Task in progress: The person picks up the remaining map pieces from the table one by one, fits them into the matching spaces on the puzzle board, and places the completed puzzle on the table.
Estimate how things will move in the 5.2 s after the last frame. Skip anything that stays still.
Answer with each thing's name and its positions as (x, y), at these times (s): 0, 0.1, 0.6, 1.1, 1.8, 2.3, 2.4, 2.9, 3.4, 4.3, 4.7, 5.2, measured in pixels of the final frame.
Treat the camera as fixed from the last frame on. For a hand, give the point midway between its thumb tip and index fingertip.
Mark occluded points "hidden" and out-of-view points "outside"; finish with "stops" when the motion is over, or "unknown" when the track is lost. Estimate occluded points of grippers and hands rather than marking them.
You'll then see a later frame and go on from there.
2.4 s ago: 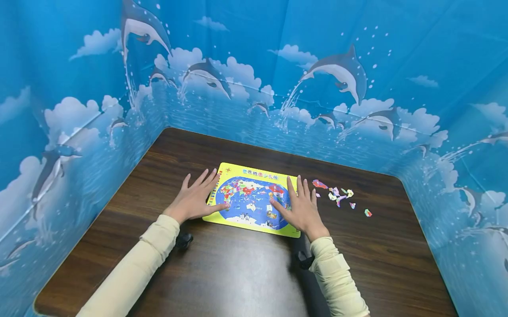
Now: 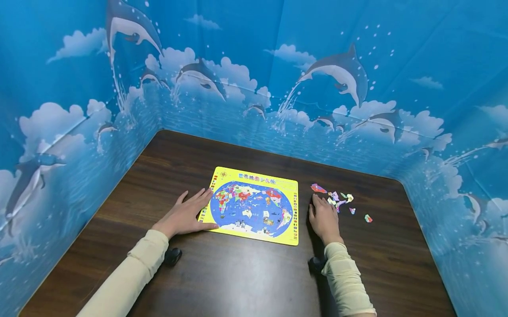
small lilac map piece: hidden hidden (315, 204) (314, 204) (313, 204) (312, 204) (311, 203) (307, 202) (294, 198) (269, 195) stops
right hand: (306, 200) (307, 200) (309, 202) (309, 204) (308, 204) (307, 204) (306, 204) (302, 201) (289, 198) (265, 194) stops

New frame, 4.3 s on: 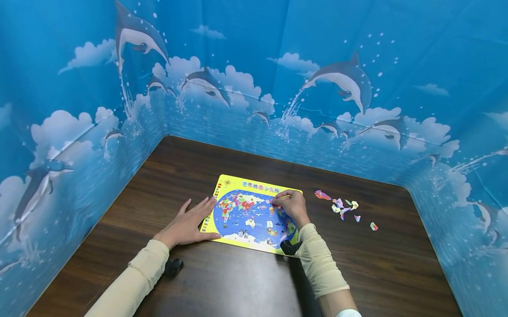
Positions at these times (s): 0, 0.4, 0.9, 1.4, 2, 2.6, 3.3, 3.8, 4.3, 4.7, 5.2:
large red map piece: (322, 195) (322, 195) (322, 195) (322, 195) (322, 195) (322, 194) (322, 194) (321, 194) (323, 193) (316, 185) (283, 199)
right hand: (268, 200) (266, 201) (265, 201) (263, 201) (264, 201) (299, 194) (317, 196) (316, 195) (317, 197) (310, 187) (286, 201)

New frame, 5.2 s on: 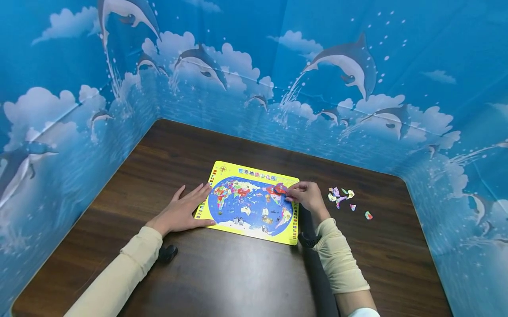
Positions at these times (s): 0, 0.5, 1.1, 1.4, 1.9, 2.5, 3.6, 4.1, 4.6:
right hand: (282, 190) (277, 189) (274, 191) (274, 194) (272, 192) (272, 191) (272, 191) (315, 192) (327, 196)

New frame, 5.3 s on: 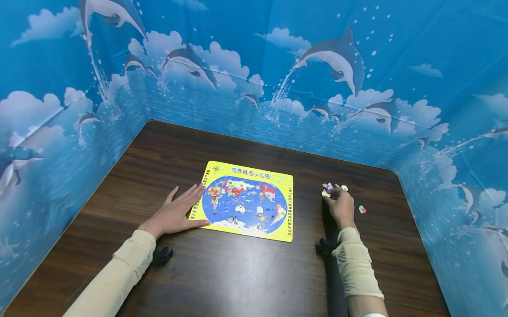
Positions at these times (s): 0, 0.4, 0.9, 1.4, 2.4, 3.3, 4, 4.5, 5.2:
yellow-green Australia map piece: (325, 194) (320, 192) (301, 184) (279, 182) (244, 202) (249, 199) (247, 197) (244, 205) (241, 207)
right hand: (321, 195) (317, 192) (300, 185) (277, 183) (240, 200) (243, 199) (241, 197) (238, 202) (233, 204)

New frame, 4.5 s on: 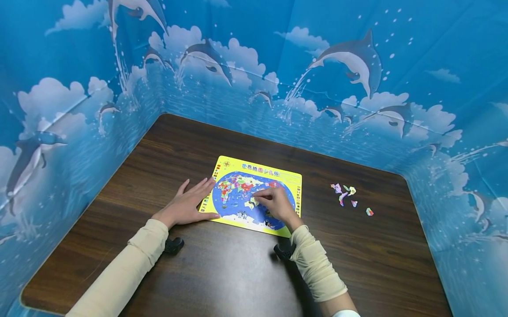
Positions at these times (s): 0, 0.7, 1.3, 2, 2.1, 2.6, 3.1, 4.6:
right hand: (248, 198) (243, 199) (244, 202) (244, 206) (244, 206) (274, 192) (338, 199) (331, 199)

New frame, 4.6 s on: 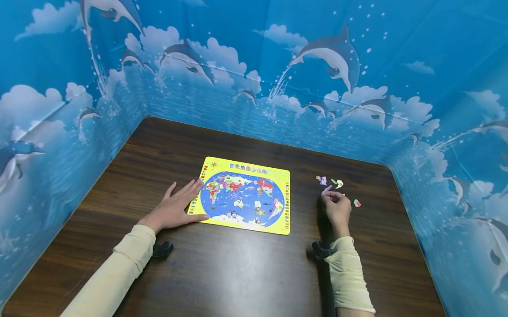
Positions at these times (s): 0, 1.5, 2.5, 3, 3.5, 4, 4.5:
long purple map piece: (326, 190) (277, 205) stops
right hand: (318, 195) (276, 203) (276, 201) (273, 206) (272, 207) stops

